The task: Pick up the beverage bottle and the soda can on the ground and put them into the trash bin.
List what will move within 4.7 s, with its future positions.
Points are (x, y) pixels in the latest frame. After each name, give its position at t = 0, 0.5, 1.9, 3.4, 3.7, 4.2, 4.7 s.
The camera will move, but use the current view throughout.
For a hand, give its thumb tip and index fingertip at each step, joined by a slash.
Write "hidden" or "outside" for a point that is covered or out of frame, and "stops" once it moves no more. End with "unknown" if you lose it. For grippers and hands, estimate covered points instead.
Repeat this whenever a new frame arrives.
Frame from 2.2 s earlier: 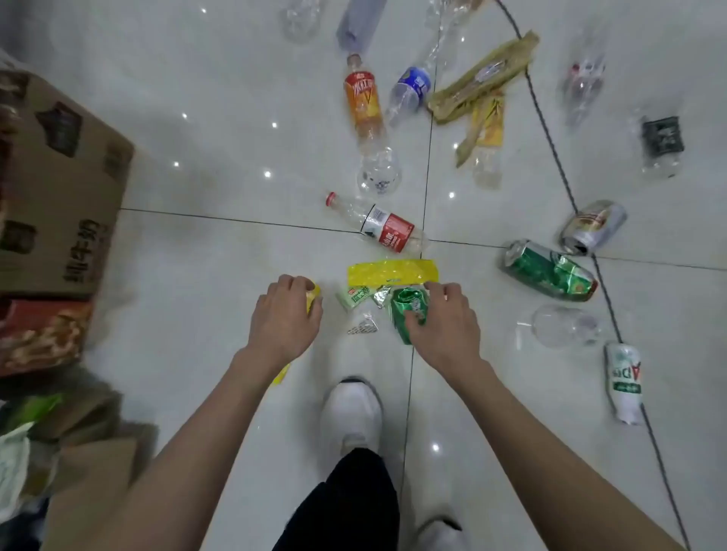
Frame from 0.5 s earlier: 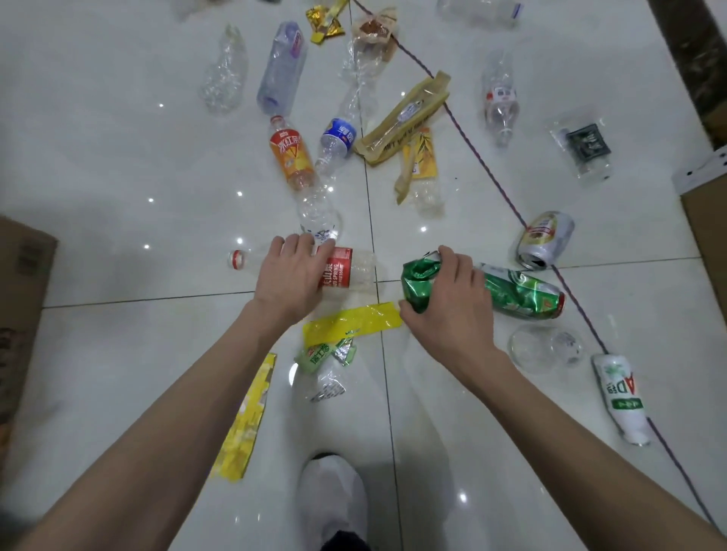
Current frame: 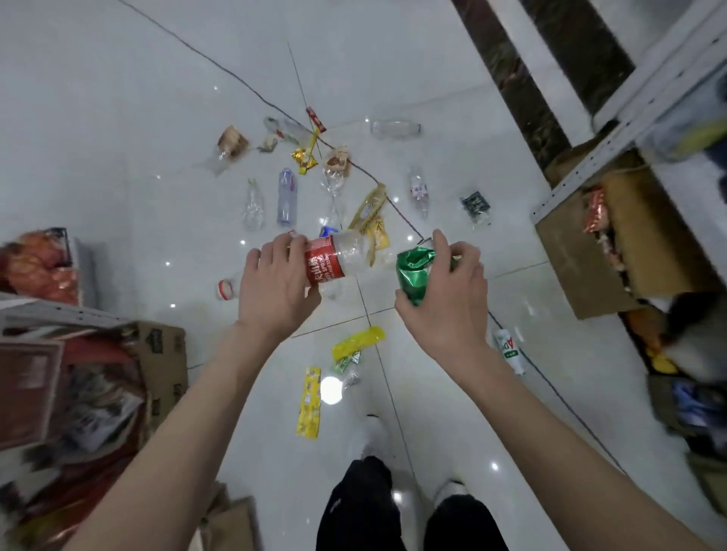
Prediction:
clear water bottle with red label: (312, 262) (531, 94) hidden hidden outside stops
crushed green soda can: (417, 273) outside hidden hidden outside stops
left hand: (309, 290)/(296, 250) (509, 214)/(490, 5) unknown

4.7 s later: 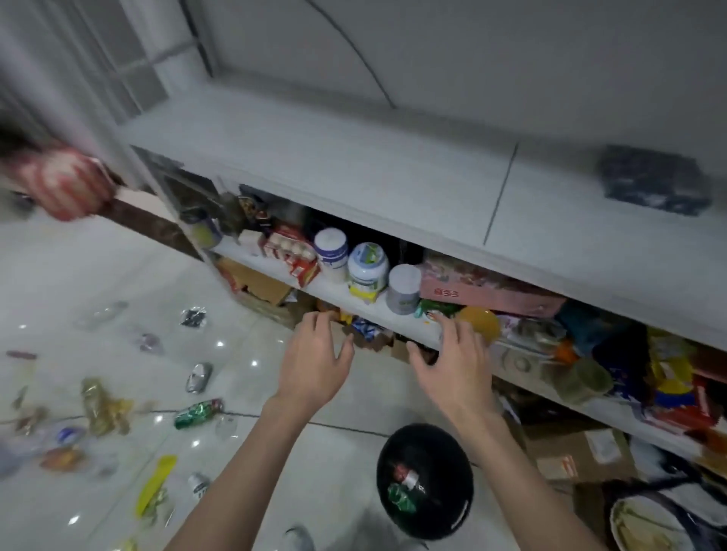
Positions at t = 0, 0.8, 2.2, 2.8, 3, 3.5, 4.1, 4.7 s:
iced tea bottle with red and yellow label: hidden (34, 468) (34, 468) (39, 467) (41, 467) (1, 473) outside outside
clear plastic cup: hidden hidden (74, 476) (74, 476) (75, 474) (52, 455) outside outside
left hand: (350, 335)/(335, 316) outside outside (53, 458)/(38, 462) (62, 457)/(40, 463) (26, 467)/outside outside outside
right hand: (412, 345)/(438, 320) outside/(24, 387) (41, 480)/(43, 457) (82, 488)/(71, 470) (86, 481)/(75, 465) (59, 461)/(56, 439) outside outside

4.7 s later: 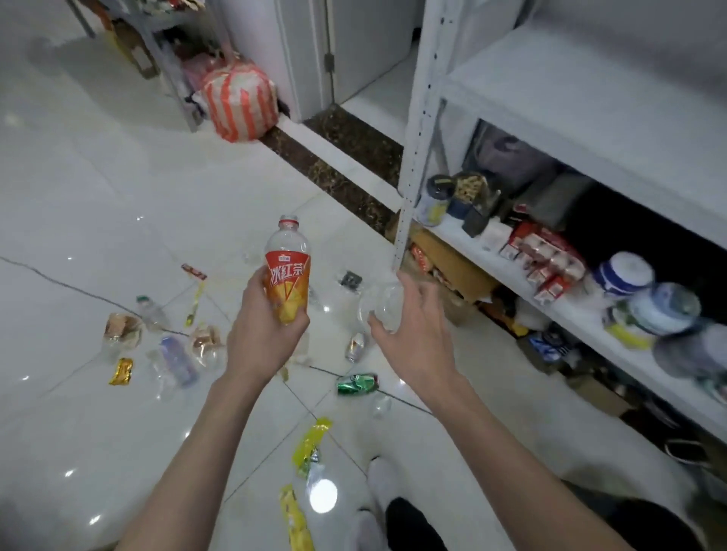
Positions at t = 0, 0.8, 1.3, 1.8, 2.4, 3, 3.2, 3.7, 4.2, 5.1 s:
iced tea bottle with red and yellow label: (287, 276) (641, 501) outside outside stops
clear plastic cup: (382, 307) outside outside outside hidden hidden hidden hidden hidden hidden
tall green can with red rim: (357, 384) (357, 384) (357, 384) (357, 384) (357, 384) (357, 384) (357, 384) (357, 384) (365, 387) (340, 380)
left hand: (309, 310)/(271, 267) (639, 533)/(620, 475) outside/(669, 550) outside/(655, 542) (579, 479)/(569, 458) (381, 423)/(371, 408) (338, 410)/(329, 395) (342, 380)/(335, 364) (363, 396)/(360, 368) (335, 387)/(333, 364)
right hand: (372, 312)/(402, 270) outside outside outside (619, 517)/(642, 510) (435, 426)/(451, 405) (397, 400)/(411, 379) (369, 356)/(374, 339) (364, 348)/(363, 333) (357, 355)/(348, 339)

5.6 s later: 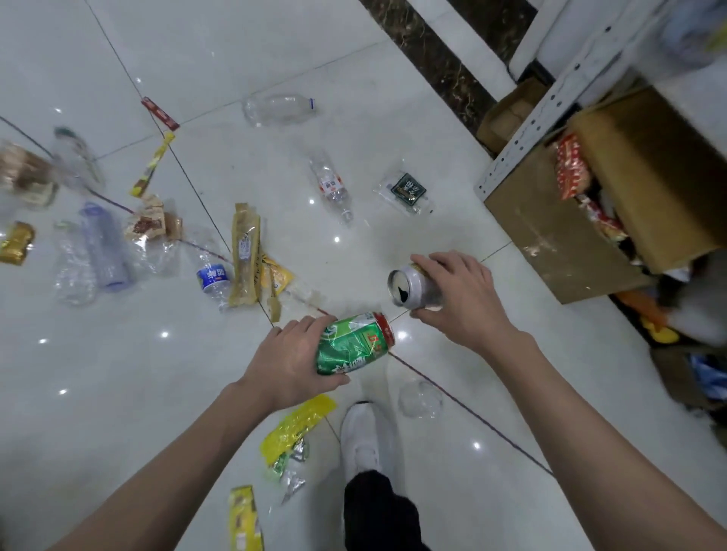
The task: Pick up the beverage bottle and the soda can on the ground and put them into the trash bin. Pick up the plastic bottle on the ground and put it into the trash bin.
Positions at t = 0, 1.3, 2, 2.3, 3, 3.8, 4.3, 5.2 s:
tall green can with red rim: (352, 343) outside outside outside stops
dented silver can: (415, 287) outside outside stops
left hand: (351, 378)/(336, 315) outside outside outside outside outside/(221, 519) (5, 336)/outside (193, 225)/(184, 212)
right hand: (413, 313)/(417, 257) outside outside outside outside outside/(670, 487) (273, 259)/(310, 181) (281, 177)/(289, 156)

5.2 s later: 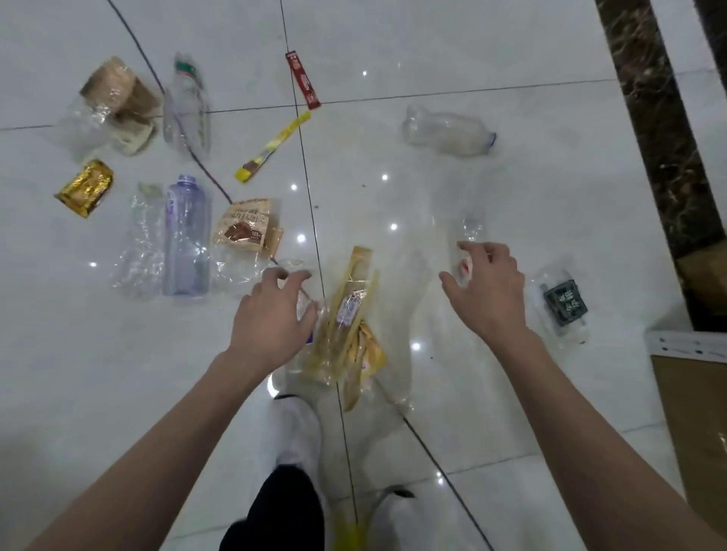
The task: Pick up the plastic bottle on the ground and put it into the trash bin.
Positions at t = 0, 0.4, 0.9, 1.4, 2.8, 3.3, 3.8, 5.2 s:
clear bottle with blue label: (308, 329) (300, 322) (260, 270) (218, 245) hidden hidden outside hidden
clear bottle with white and red label: (469, 256) (470, 263) (429, 216) (425, 201) hidden hidden outside hidden
left hand: (313, 303)/(306, 273) (320, 298)/(279, 258) (280, 273)/(242, 252) (241, 250)/(189, 215) unknown
right hand: (444, 276)/(462, 247) (443, 250)/(493, 231) (409, 223)/(445, 194) (395, 216)/(445, 172) unknown

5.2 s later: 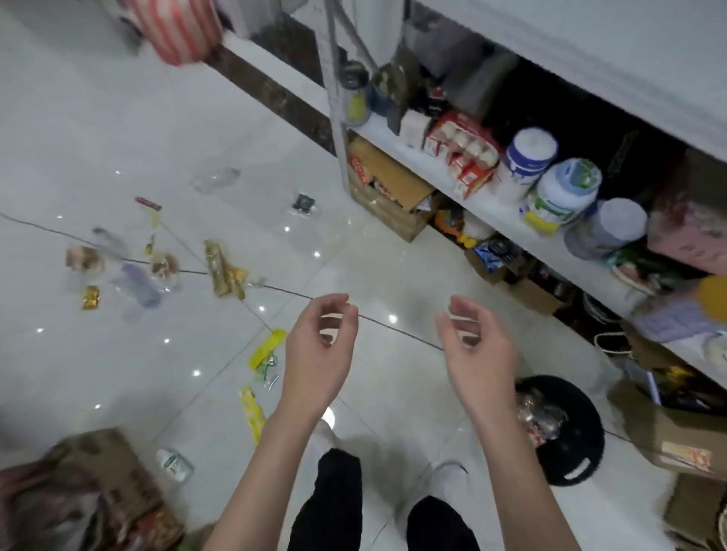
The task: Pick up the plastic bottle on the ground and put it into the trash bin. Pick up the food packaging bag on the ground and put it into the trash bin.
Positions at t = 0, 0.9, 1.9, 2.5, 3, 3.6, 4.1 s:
long tan food wrapper: (216, 268) (216, 268) (216, 268) (212, 261) (186, 261) (155, 253) (24, 180)
yellow and clear snack wrapper: (237, 277) (237, 277) (237, 277) (237, 277) (229, 274) (204, 248) (91, 153)
left hand: (351, 306)/(352, 299) outside (170, 260)/(164, 262) (219, 267)/(204, 269) (195, 267)/(181, 268) (163, 256)/(151, 260) (31, 176)/(17, 186)
right hand: (441, 316)/(449, 300) outside (200, 252)/(202, 241) (230, 264)/(232, 255) (232, 281)/(236, 268) (206, 249)/(209, 247) (93, 156)/(97, 150)

